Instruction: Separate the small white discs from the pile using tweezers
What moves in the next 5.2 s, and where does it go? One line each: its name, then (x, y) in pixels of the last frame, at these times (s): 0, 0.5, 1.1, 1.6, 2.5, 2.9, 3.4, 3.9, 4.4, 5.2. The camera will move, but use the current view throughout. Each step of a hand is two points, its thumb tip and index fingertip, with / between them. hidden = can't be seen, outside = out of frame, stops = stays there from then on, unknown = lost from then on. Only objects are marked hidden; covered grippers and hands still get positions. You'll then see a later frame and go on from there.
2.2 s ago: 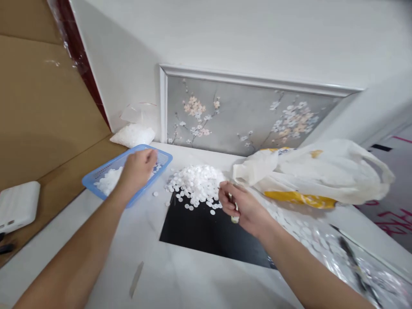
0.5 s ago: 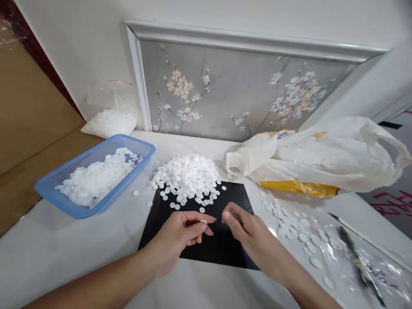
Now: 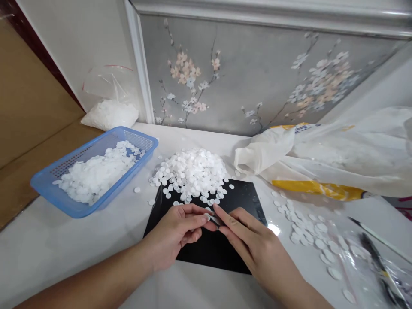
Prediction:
small metal snips (tweezers): (215, 219) (216, 222) (215, 224) (215, 225) (215, 224) (217, 226) (216, 213) (215, 203) (231, 219) (216, 222)
small white disc: (207, 217) (209, 220) (210, 220) (210, 222) (209, 221) (210, 224) (202, 208) hidden hidden hidden
left hand: (210, 215)/(211, 217) (213, 218)/(212, 221) (214, 220)/(212, 223) (214, 222)/(212, 225) (213, 219)/(211, 224) (213, 222)/(213, 226) (204, 204)/(202, 215) (193, 205)/(197, 207) (217, 229)/(217, 228) (215, 219)/(210, 222)
right hand: (227, 229)/(212, 205) (228, 229)/(211, 211) (228, 231)/(210, 212) (228, 231)/(211, 213) (227, 230)/(212, 213) (228, 230)/(213, 216) (247, 200)/(246, 199) (215, 203)/(209, 210) (218, 226)/(216, 230) (226, 229)/(212, 208)

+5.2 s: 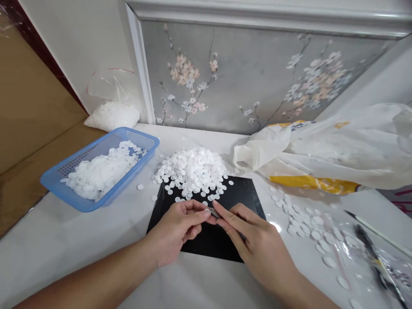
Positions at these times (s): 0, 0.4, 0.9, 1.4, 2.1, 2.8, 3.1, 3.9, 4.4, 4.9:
small metal snips (tweezers): (215, 214) (214, 216) (214, 216) (255, 205) (232, 221) (198, 201) (211, 236) (278, 201) (257, 208) (236, 238)
left hand: (214, 211)/(210, 214) (214, 213)/(213, 217) (212, 213)/(213, 218) (198, 192)/(199, 193) (174, 180)/(177, 182) (193, 204)/(194, 191) (204, 227)/(201, 215) (214, 234)/(215, 233) (206, 234)/(205, 231) (201, 224)/(202, 230)
right hand: (225, 220)/(212, 202) (226, 222)/(211, 204) (226, 221)/(211, 203) (234, 200)/(233, 202) (244, 224)/(221, 202) (210, 197)/(193, 183) (223, 225)/(196, 208) (258, 196)/(256, 199) (246, 205)/(244, 208) (223, 236)/(217, 239)

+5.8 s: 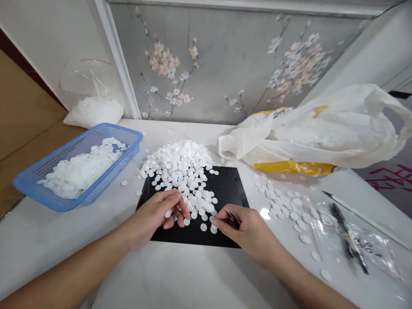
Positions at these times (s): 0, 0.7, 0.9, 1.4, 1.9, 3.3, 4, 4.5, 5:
small metal snips (tweezers): (232, 218) (231, 221) (234, 222) (220, 225) (223, 219) (224, 217) (220, 207) (215, 212) (212, 224)
small white disc: hidden hidden hidden hidden hidden hidden hidden (194, 217) (187, 227)
left hand: (184, 191)/(185, 214) (179, 208)/(181, 215) (178, 219)/(179, 219) (189, 219)/(185, 226) (199, 220)/(199, 227) (208, 227)/(200, 230) (183, 206)/(192, 206) (194, 214)/(196, 203) (191, 201)/(201, 214)
right hand: (216, 218)/(220, 229) (220, 223)/(223, 227) (225, 225)/(227, 229) (213, 229)/(216, 231) (216, 219)/(213, 224) (204, 226)/(211, 220) (205, 206)/(212, 217) (192, 219)/(196, 222) (190, 223)/(193, 233)

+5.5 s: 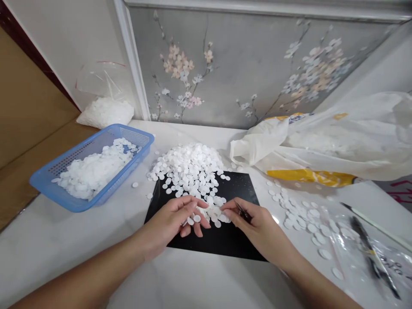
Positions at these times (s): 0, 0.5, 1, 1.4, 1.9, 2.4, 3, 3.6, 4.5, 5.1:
small metal snips (tweezers): (243, 212) (237, 216) (218, 215) (214, 220) (213, 221) (252, 200) (228, 223) (239, 221) (244, 208) (232, 225)
small white disc: (197, 218) (203, 220) (206, 214) (209, 217) (209, 218) hidden hidden hidden hidden hidden
left hand: (201, 199)/(209, 208) (211, 215)/(212, 216) (210, 213)/(208, 211) (212, 216)/(212, 219) (210, 218)/(210, 222) (193, 193)/(193, 207) (188, 222)/(185, 222) (188, 212)/(188, 223) (207, 215)/(199, 225) (216, 234)/(212, 234)
right hand: (226, 209)/(224, 216) (230, 206)/(215, 216) (225, 222)/(211, 199) (223, 227)/(207, 208) (223, 229)/(209, 211) (243, 196)/(234, 196) (218, 221)/(218, 222) (222, 220)/(227, 230) (225, 210)/(234, 219) (225, 231)/(225, 233)

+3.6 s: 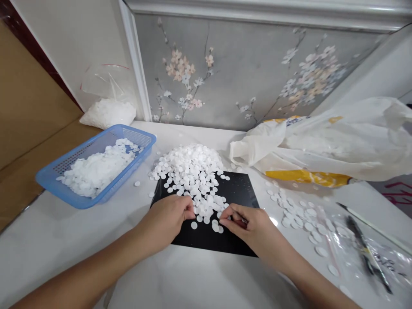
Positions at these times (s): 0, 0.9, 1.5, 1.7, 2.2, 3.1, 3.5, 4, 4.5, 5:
small metal snips (tweezers): (239, 219) (243, 206) (232, 222) (232, 220) (233, 212) (232, 216) (233, 221) (235, 213) (235, 215) (231, 210)
left hand: (189, 210)/(189, 220) (208, 213)/(200, 222) (217, 231)/(213, 232) (209, 227)/(208, 236) (210, 216)/(200, 226) (208, 215)/(208, 225) (217, 218)/(212, 232) (212, 217)/(208, 227) (210, 207)/(208, 224) (207, 216)/(211, 219)
right hand: (222, 218)/(227, 228) (225, 208)/(233, 216) (224, 229)/(225, 230) (225, 230)/(224, 229) (224, 219)/(227, 223) (219, 216)/(222, 226) (213, 222)/(216, 230) (217, 213)/(225, 228) (221, 211)/(225, 218) (217, 220)/(220, 223)

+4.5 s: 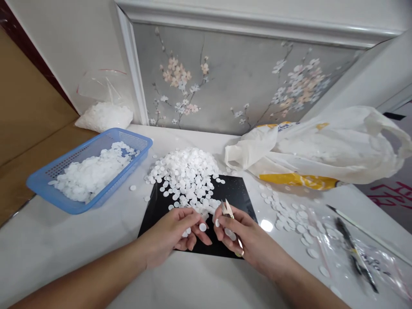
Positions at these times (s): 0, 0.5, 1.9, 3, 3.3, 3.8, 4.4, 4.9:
left hand: (206, 211)/(204, 228) (203, 220)/(207, 224) (203, 213)/(198, 225) (216, 250)/(214, 251) (206, 246)/(205, 257) (213, 245)/(206, 246) (189, 201)/(185, 209) (203, 224)/(201, 228)
right hand: (216, 215)/(220, 222) (213, 224)/(216, 227) (217, 219)/(222, 226) (226, 230)/(228, 230) (226, 231)/(228, 232) (219, 223)/(231, 226) (220, 223)/(225, 223) (221, 222)/(223, 228)

